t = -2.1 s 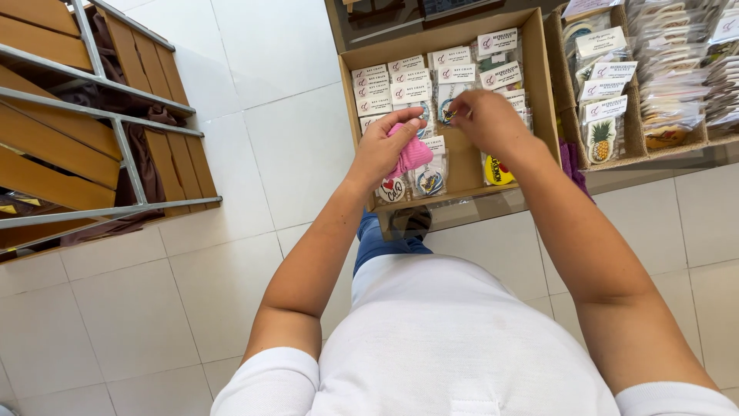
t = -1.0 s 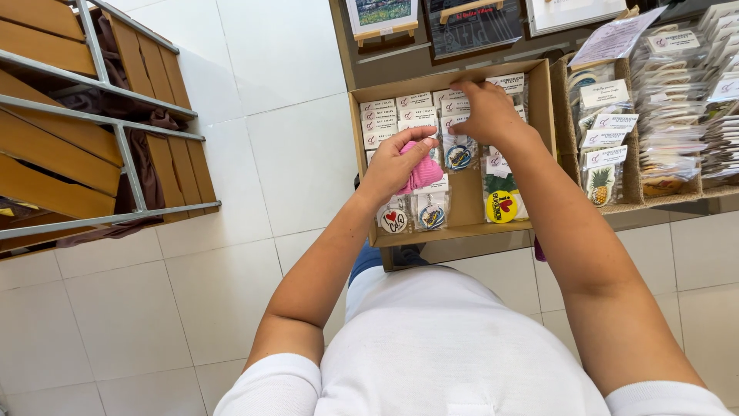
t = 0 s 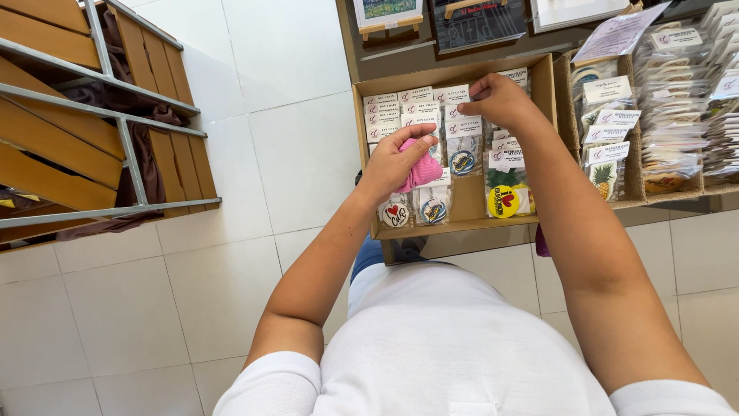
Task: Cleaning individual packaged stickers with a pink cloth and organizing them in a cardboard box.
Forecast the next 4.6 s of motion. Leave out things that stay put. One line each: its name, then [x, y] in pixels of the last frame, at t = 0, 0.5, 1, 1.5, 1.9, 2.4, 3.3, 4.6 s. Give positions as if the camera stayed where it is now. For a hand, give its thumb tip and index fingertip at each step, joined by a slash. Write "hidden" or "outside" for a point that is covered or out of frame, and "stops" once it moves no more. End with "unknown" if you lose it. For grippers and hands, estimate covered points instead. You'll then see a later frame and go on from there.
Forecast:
pink cloth: [423, 169] [418, 176] [414, 179] [409, 181] [387, 190] [385, 197] [410, 186] [458, 68]
bunch of sticker packets with white labels: [461, 129] [459, 148] [461, 149] [471, 123] [446, 119] [418, 137] [398, 128] [398, 128]
left hand: [428, 139]/[436, 130] [424, 146]/[432, 136] [419, 152]/[427, 141] [414, 151]/[420, 139] [386, 158]/[393, 145] [385, 168]/[393, 155] [411, 194]/[414, 152] [463, 82]/[456, 56]
right hand: [459, 112]/[473, 96] [461, 159]/[460, 96] [465, 157]/[470, 118] [474, 133]/[484, 103] [453, 122]/[456, 81] [422, 139]/[434, 108] [420, 179]/[418, 165] [481, 59]/[472, 47]

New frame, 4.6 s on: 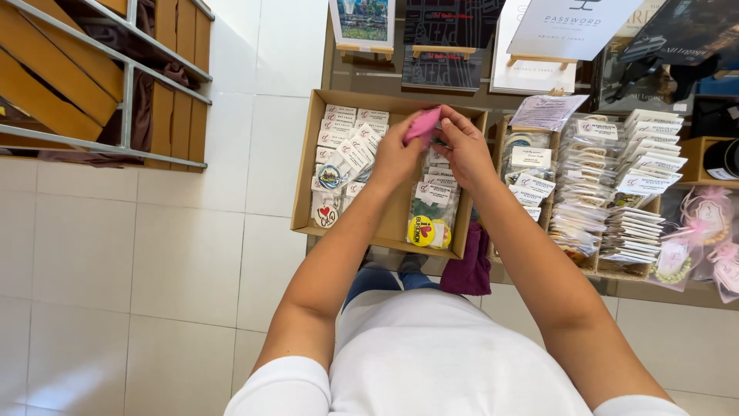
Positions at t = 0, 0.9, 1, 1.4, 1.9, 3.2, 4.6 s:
pink cloth: [423, 124] [417, 141] [417, 160] [401, 177] [382, 233] [414, 243] [326, 266]
left hand: [421, 139]/[422, 113] [407, 161]/[410, 157] [406, 175]/[408, 171] [393, 200]/[393, 196] [370, 238]/[384, 234] [398, 239]/[407, 232] [323, 269]/[346, 256]
right hand: [446, 122]/[442, 108] [419, 194]/[411, 186] [421, 194]/[409, 186] [423, 197]/[403, 189] [426, 196]/[403, 192] [439, 247]/[450, 229] [342, 256]/[349, 245]

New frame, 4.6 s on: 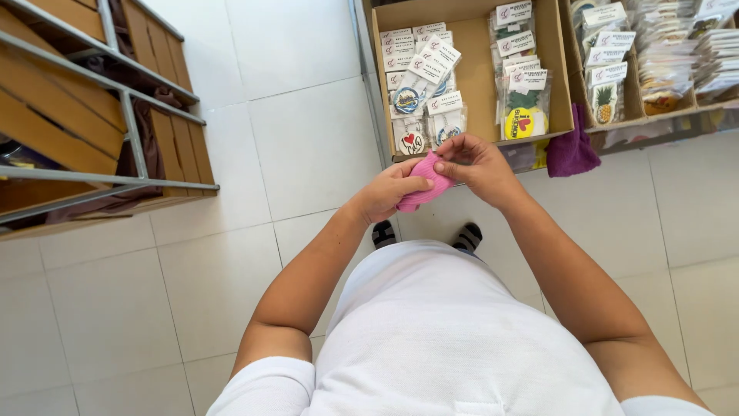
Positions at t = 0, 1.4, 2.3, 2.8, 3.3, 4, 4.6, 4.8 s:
pink cloth: [426, 180] [403, 137] [436, 96] [458, 99] [446, 72] [446, 86] [439, 124] [437, 111]
packet with blue and white round sticker: [447, 120] [473, 109] [486, 117] [483, 121] [460, 120] [450, 125] [472, 117] [472, 113]
left hand: [430, 178]/[442, 165] [401, 132]/[419, 128] [438, 100]/[436, 79] [449, 123]/[471, 100] [440, 101]/[450, 62] [432, 116]/[451, 96] [439, 119]/[449, 105] [435, 113]/[442, 93]
right hand: [439, 166]/[440, 155] [483, 95]/[482, 97] [502, 96]/[476, 97] [496, 101]/[471, 102] [476, 102]/[460, 100] [465, 111]/[453, 106] [485, 104]/[477, 99] [491, 102]/[483, 97]

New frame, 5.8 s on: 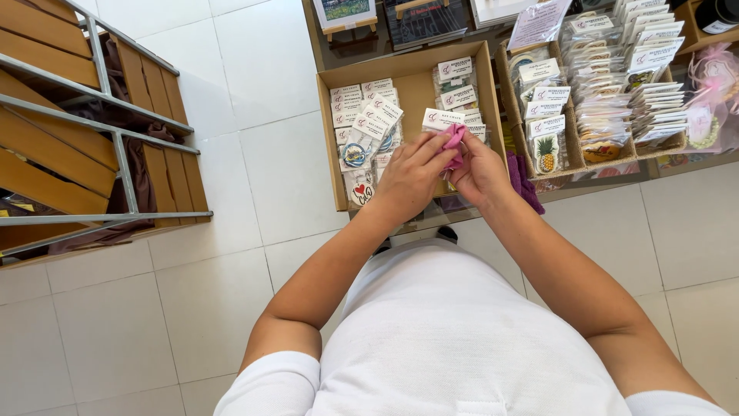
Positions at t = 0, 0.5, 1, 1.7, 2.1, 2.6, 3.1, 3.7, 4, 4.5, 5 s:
pink cloth: [454, 143] [409, 142] [408, 143] [377, 117] [377, 118] [377, 128] [364, 136] [358, 143] stops
packet with blue and white round sticker: [439, 134] [461, 141] [462, 129] [423, 103] [416, 102] [419, 96] [428, 93] stops
left hand: [434, 169]/[451, 149] [411, 155]/[412, 131] [404, 145]/[408, 127] [372, 117]/[370, 100] [372, 117]/[369, 99] [373, 127]/[370, 109] [358, 137]/[355, 118] [349, 142]/[349, 124] stops
right hand: [467, 131]/[451, 131] [479, 132]/[471, 129] [477, 120]/[474, 118] [433, 97]/[437, 81] [432, 103]/[430, 85] [426, 125]/[428, 104] [427, 141]/[424, 134] [397, 140]/[408, 121] [396, 140]/[412, 120] [426, 174]/[432, 150] [431, 151]/[443, 142]

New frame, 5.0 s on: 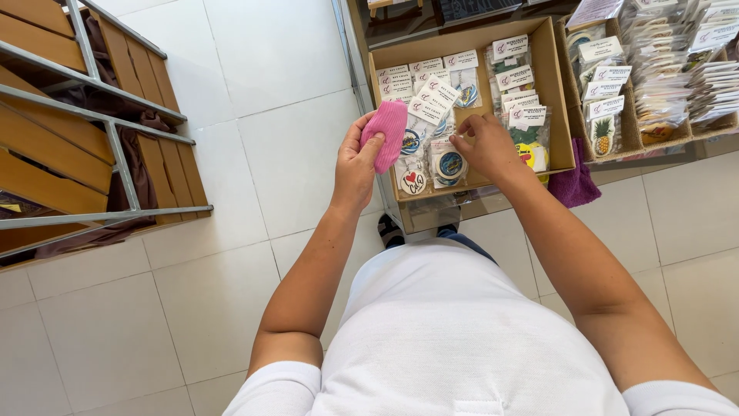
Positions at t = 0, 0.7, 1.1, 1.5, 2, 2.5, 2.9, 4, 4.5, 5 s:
pink cloth: [386, 133] [386, 131] [387, 131] [388, 135] [394, 134] [413, 128] [477, 114] [437, 143] [442, 134] [491, 116]
packet with dark blue round sticker: [448, 163] [446, 167] [450, 163] [413, 142] [433, 150] stops
packet with bright blue round sticker: hidden hidden [442, 176] [442, 176] [445, 164] [460, 149] [480, 134] [470, 143] [478, 122] [483, 98]
left hand: [379, 133]/[380, 114] [380, 131]/[381, 112] [381, 131]/[381, 112] [382, 134]/[382, 115] [387, 134]/[388, 115] [411, 131]/[409, 110] [459, 151]/[480, 123] [445, 142]/[451, 118] [441, 136]/[443, 114] [473, 142]/[486, 117]
right hand: [453, 141]/[464, 133] [454, 166]/[460, 154] [461, 154]/[464, 152] [425, 133]/[427, 127] [452, 156]/[462, 135] [466, 142]/[463, 133] [486, 124]/[475, 120] [484, 128]/[476, 125] [492, 111]/[489, 111] [504, 102]/[504, 101]

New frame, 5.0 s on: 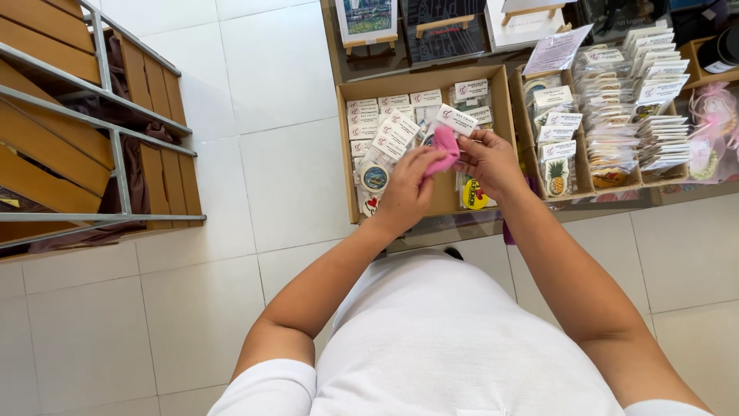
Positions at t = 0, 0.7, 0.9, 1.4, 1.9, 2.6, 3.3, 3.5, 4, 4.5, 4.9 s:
pink cloth: [443, 150] [394, 139] [393, 140] [393, 148] [353, 165] [379, 187] [320, 160] [315, 162] [386, 165] [397, 162] [394, 163]
packet with dark blue round sticker: [374, 177] [374, 177] [374, 177] [374, 177] [374, 177] [363, 183] [355, 187] [366, 187] [398, 172] [411, 170] [419, 175]
packet with bright blue round sticker: [445, 133] [438, 123] [434, 124] [427, 123] [411, 124] stops
left hand: [427, 174]/[438, 151] [385, 152]/[390, 130] [385, 154]/[390, 133] [385, 162]/[388, 141] [349, 173]/[342, 150] [385, 184]/[377, 162] [306, 147]/[325, 141] [306, 151]/[315, 146] [377, 179]/[387, 150] [387, 180]/[399, 153] [389, 176]/[403, 159]
right hand: [465, 138]/[466, 137] [451, 114]/[451, 110] [457, 117]/[456, 105] [428, 151]/[423, 134] [411, 159]/[410, 157] [397, 164]/[382, 170] [373, 193]/[381, 192] [382, 176]/[384, 177] [419, 157]/[402, 152] [431, 156]/[411, 153] [424, 170]/[416, 159]

